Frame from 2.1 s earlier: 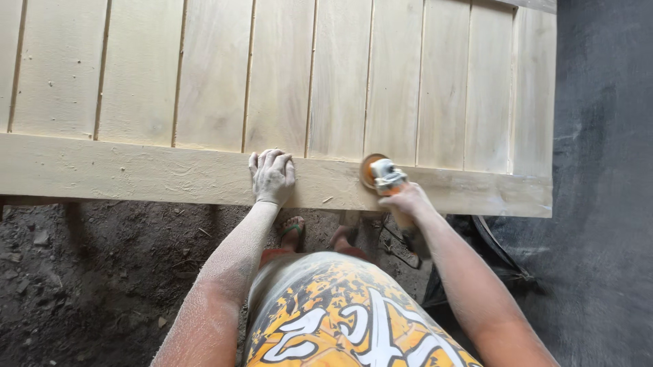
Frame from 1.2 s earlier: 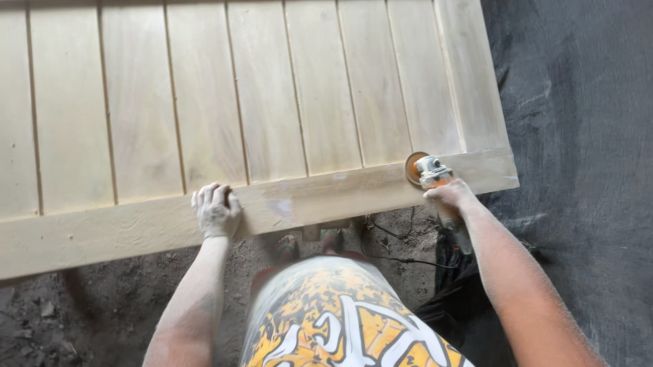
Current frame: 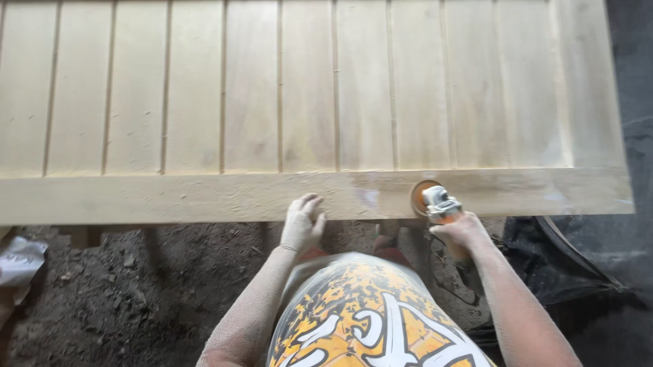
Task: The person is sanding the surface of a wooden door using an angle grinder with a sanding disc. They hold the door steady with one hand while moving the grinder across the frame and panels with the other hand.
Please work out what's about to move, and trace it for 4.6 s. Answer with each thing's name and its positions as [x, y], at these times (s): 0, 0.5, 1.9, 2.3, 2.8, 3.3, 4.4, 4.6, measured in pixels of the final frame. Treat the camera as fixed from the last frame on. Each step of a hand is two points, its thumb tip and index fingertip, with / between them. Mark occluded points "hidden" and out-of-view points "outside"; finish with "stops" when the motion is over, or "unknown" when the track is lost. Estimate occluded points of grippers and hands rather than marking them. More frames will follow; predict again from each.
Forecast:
orange and silver angle grinder with sanding disc: [444, 211] [291, 207] [295, 199] [321, 197] [376, 214] [318, 209] [335, 213] [316, 213]
left hand: [322, 215]/[320, 197] [176, 223]/[156, 204] [179, 235]/[145, 206] stops
right hand: [434, 230]/[446, 222] [290, 228]/[300, 218] [287, 222]/[304, 207] [311, 220]/[329, 204] [357, 226]/[369, 221] [305, 231]/[322, 221] [320, 232]/[335, 228] [303, 235]/[320, 225]

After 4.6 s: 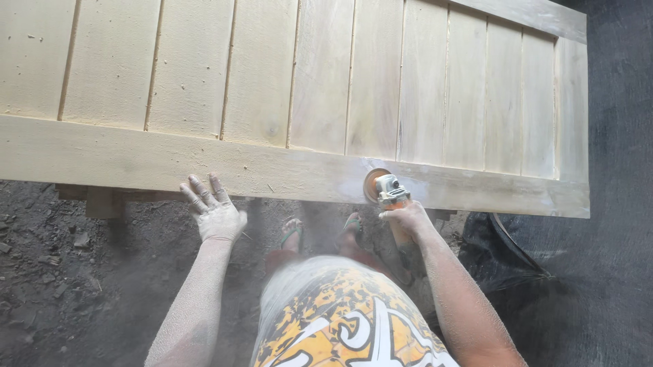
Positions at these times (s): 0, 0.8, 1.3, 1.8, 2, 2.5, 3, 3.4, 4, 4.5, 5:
orange and silver angle grinder with sanding disc: [393, 197] [371, 196] [381, 201] [388, 204] [394, 207] [409, 207] [450, 201] [426, 199] [430, 197] [444, 196] [452, 187]
left hand: [238, 208]/[207, 174] [241, 206]/[207, 173] [238, 209]/[207, 173] [239, 210]/[209, 173] [240, 208]/[209, 171] [249, 207]/[211, 172] stops
right hand: [383, 217]/[391, 209] [367, 219]/[375, 209] [376, 225]/[383, 213] [385, 226]/[392, 214] [394, 231]/[399, 219] [408, 229]/[414, 217] [443, 220]/[449, 213] [420, 221]/[425, 211] [425, 219]/[432, 206] [438, 217]/[444, 210] [442, 202]/[447, 200]

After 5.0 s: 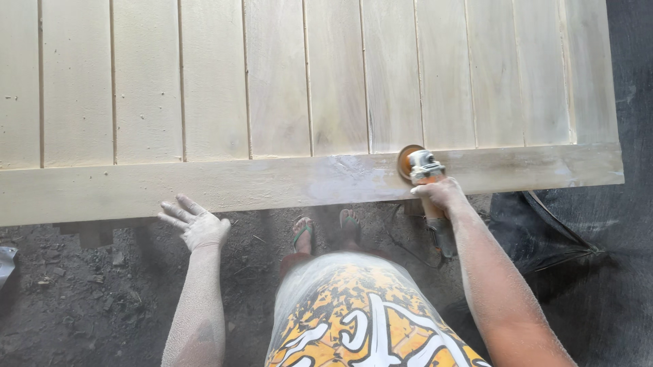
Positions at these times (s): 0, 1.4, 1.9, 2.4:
orange and silver angle grinder with sanding disc: [426, 175] [362, 173] [378, 174] [395, 169]
right hand: [415, 194]/[425, 190] [360, 197]/[369, 182] [375, 199]/[388, 186] [386, 188]/[397, 181]

